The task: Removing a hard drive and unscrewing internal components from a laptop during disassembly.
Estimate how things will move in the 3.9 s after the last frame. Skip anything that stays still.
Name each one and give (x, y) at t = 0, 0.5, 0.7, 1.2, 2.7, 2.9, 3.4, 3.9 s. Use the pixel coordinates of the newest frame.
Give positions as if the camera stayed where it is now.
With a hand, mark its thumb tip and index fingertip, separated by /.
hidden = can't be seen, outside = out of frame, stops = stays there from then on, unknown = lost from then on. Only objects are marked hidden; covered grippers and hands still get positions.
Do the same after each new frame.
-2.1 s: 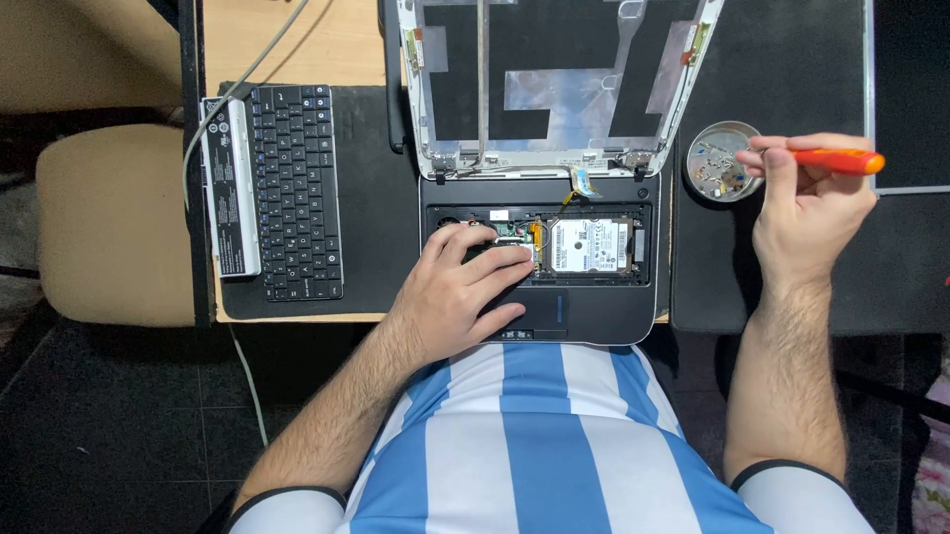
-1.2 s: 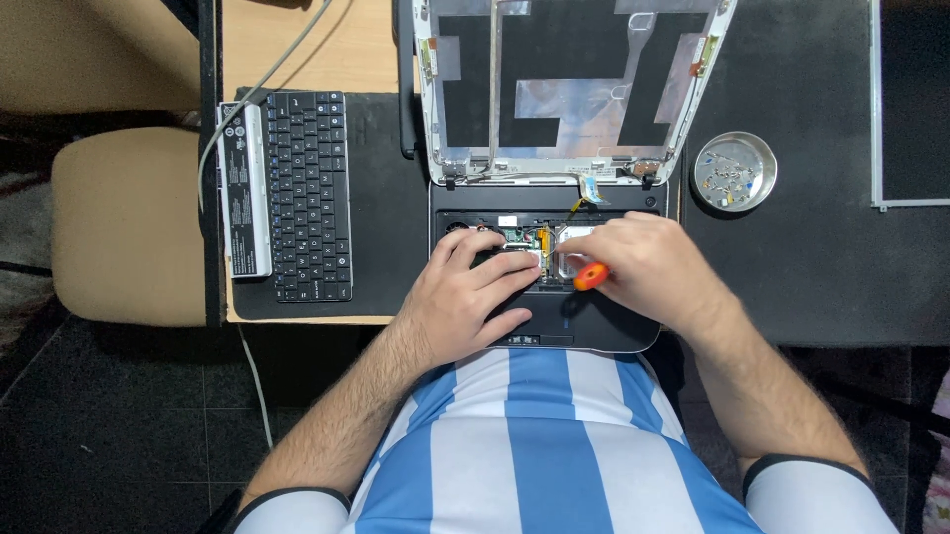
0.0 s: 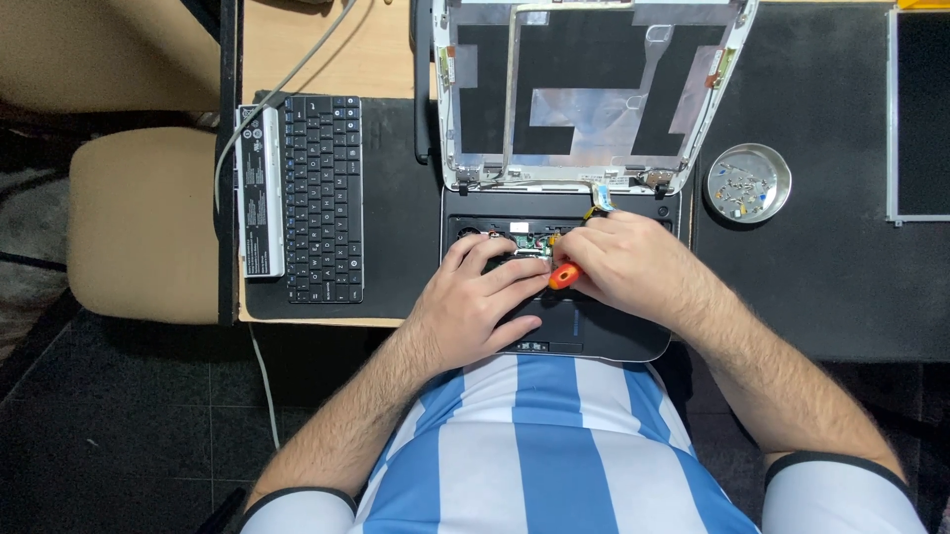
orange screwdriver: (563, 274) (603, 296) (604, 295) (609, 293) (667, 242) (622, 218) (597, 217) (581, 222)
small wireless card: (542, 268) (545, 269) (547, 267) hidden (399, 234) stops
left hand: (542, 318)/(543, 281) (544, 286)/(542, 253) (553, 281)/(546, 253) (583, 286)/(569, 249) (544, 277)/(540, 257) (557, 286)/(555, 249) (563, 300)/(556, 273) (554, 292)/(548, 268)
right hand: (566, 281)/(564, 252) (583, 284)/(588, 264) (582, 283)/(587, 264) (582, 276)/(587, 262) (650, 241)/(641, 226) (595, 224)/(629, 178) (579, 212)/(598, 190) (583, 222)/(574, 193)

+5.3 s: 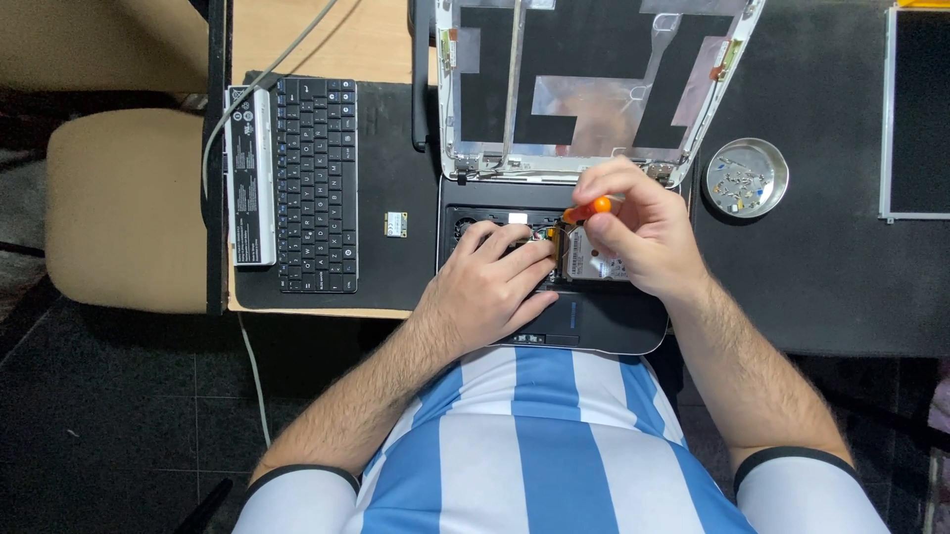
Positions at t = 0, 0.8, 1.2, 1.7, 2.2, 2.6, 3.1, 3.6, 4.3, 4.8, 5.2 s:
right hand: (594, 213)/(586, 194) (587, 205)/(579, 187) (589, 206)/(582, 187) (585, 220)/(592, 177) (579, 210)/(571, 173) stops

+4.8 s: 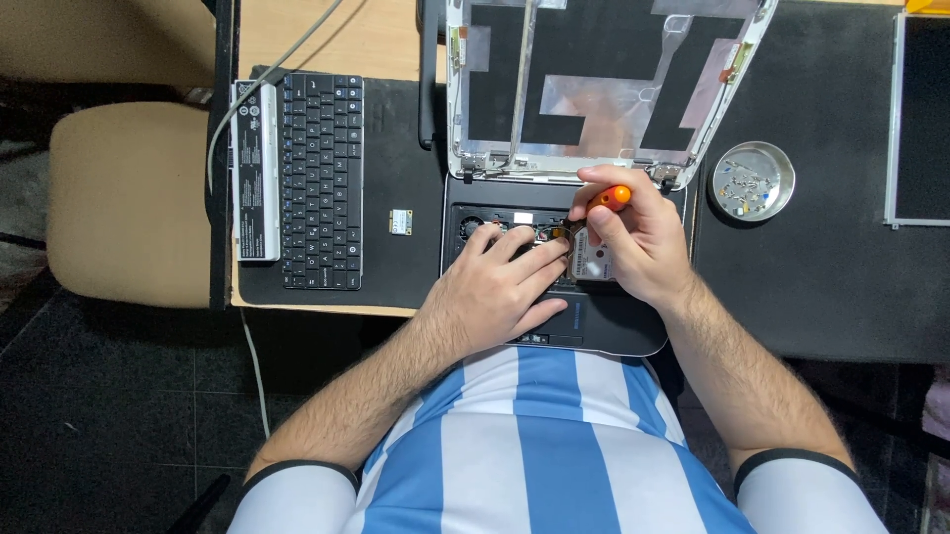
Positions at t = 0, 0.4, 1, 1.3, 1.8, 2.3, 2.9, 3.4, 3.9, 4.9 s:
orange screwdriver: (606, 202) (602, 203) (601, 204) (600, 205) (599, 206) (602, 203) (612, 215) (608, 277) (593, 295) (594, 296)
right hand: (593, 206)/(581, 172) (589, 207)/(576, 174) (589, 208)/(576, 175) (588, 208)/(575, 175) (588, 210)/(573, 177) (590, 207)/(577, 174) (605, 215)/(598, 188) (584, 265)/(580, 252) (580, 277)/(565, 262) (577, 279)/(561, 259)

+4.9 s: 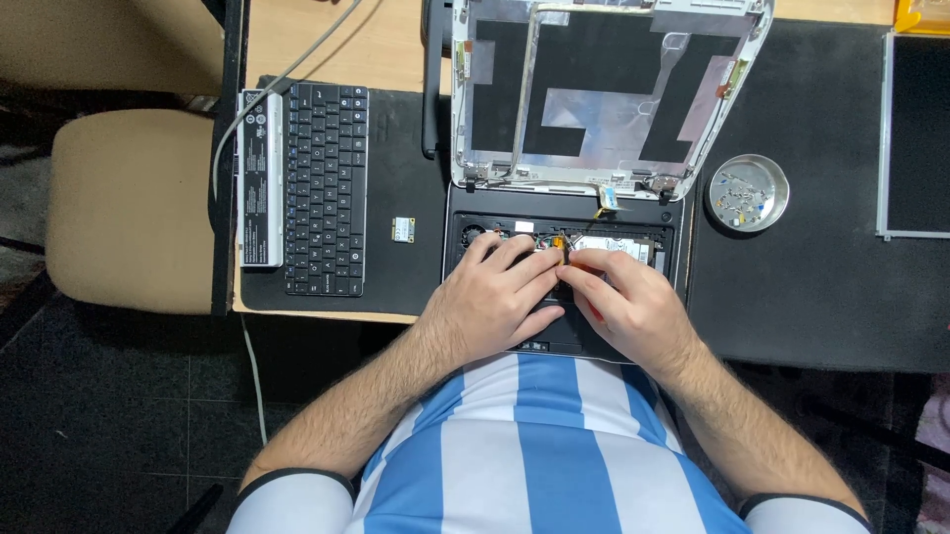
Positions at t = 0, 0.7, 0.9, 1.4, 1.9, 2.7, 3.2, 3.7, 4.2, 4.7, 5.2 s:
orange screwdriver: (592, 304) (593, 304) (607, 289) (637, 276) (676, 274) (720, 250) (751, 265) (607, 266) (596, 269) hidden hidden
left hand: (561, 307)/(558, 271) (560, 307)/(559, 271) (561, 308)/(557, 274) (550, 283)/(544, 269) (561, 266)/(561, 265) (563, 260)/(570, 251) (555, 277)/(553, 264) (560, 282)/(553, 258) stops
right hand: (576, 287)/(560, 268) (576, 287)/(561, 270) (583, 286)/(581, 258) (607, 269)/(636, 250) (653, 263)/(682, 240) (695, 227)/(697, 227) (756, 250)/(713, 249) (590, 267)/(586, 254) (578, 254)/(575, 245) (587, 245)/(584, 239) (582, 245)/(579, 237)

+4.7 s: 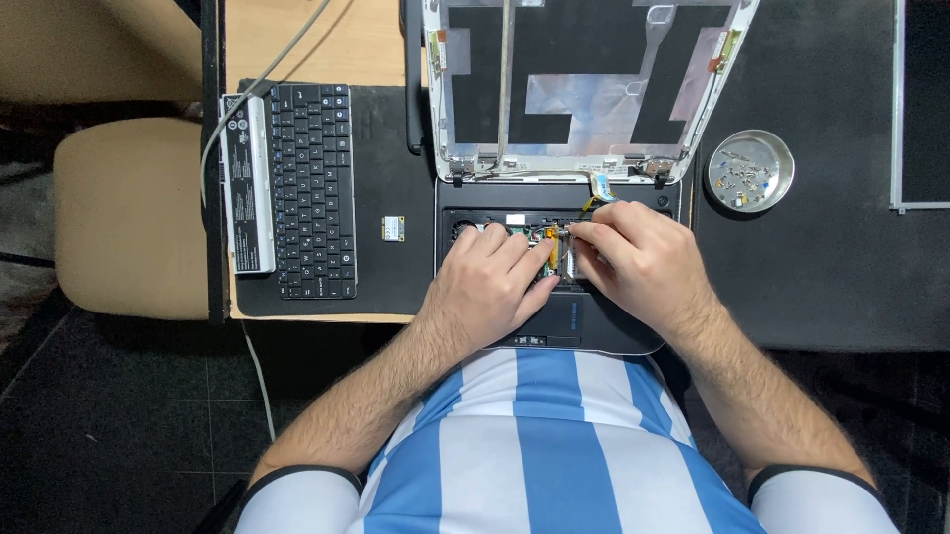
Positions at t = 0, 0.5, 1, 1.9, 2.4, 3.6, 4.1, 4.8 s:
orange screwdriver: hidden hidden hidden (548, 226) (694, 248) (729, 252) (753, 232) (475, 200)
hard drive in caddy: (579, 258) (579, 258) (579, 258) (598, 253) (608, 250) (641, 248) (665, 268) (412, 257)
small wireless card: (392, 228) (392, 228) (392, 228) (392, 228) (392, 228) (392, 228) (394, 229) (313, 223)
left hand: (555, 276)/(548, 245) (556, 276)/(548, 245) (555, 276)/(547, 253) (552, 279)/(538, 276) (556, 281)/(542, 271) (563, 296)/(545, 227) (395, 238)/(388, 205) (320, 221)/(309, 222)
right hand: (583, 235)/(579, 229) (579, 235)/(574, 227) (601, 241)/(595, 233) (555, 234)/(568, 224) (648, 255)/(684, 249) (673, 242)/(715, 221) (692, 228)/(694, 210) (449, 222)/(429, 184)

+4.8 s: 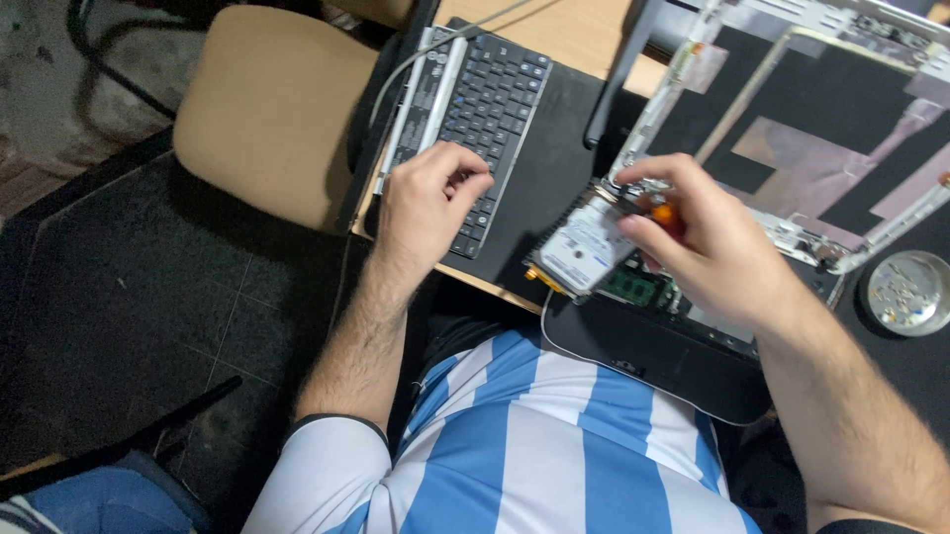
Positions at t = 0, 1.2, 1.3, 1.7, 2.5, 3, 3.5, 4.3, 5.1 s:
orange screwdriver: (663, 215) (704, 297) (751, 321) (864, 350) (859, 352) (811, 332) (828, 330) (824, 339) (767, 334)
hard drive in caddy: (585, 245) (477, 191) stops
small wireless card: (478, 175) hidden hidden (475, 207) stops
left hand: (489, 176)/(482, 173) (481, 210)/(478, 201) (486, 204)/(486, 190) (609, 261)/(611, 223) (596, 219)/(602, 166) (600, 240)/(614, 215) (579, 247)/(605, 204) (587, 242)/(594, 211) (589, 260)/(622, 201)
right hand: (627, 226)/(621, 183) (660, 303)/(649, 283) (706, 324)/(704, 287) (860, 340)/(813, 349) (850, 342)/(840, 347) (795, 324)/(813, 314) (822, 321)/(865, 314) (815, 326)/(857, 329) (733, 325)/(791, 323)

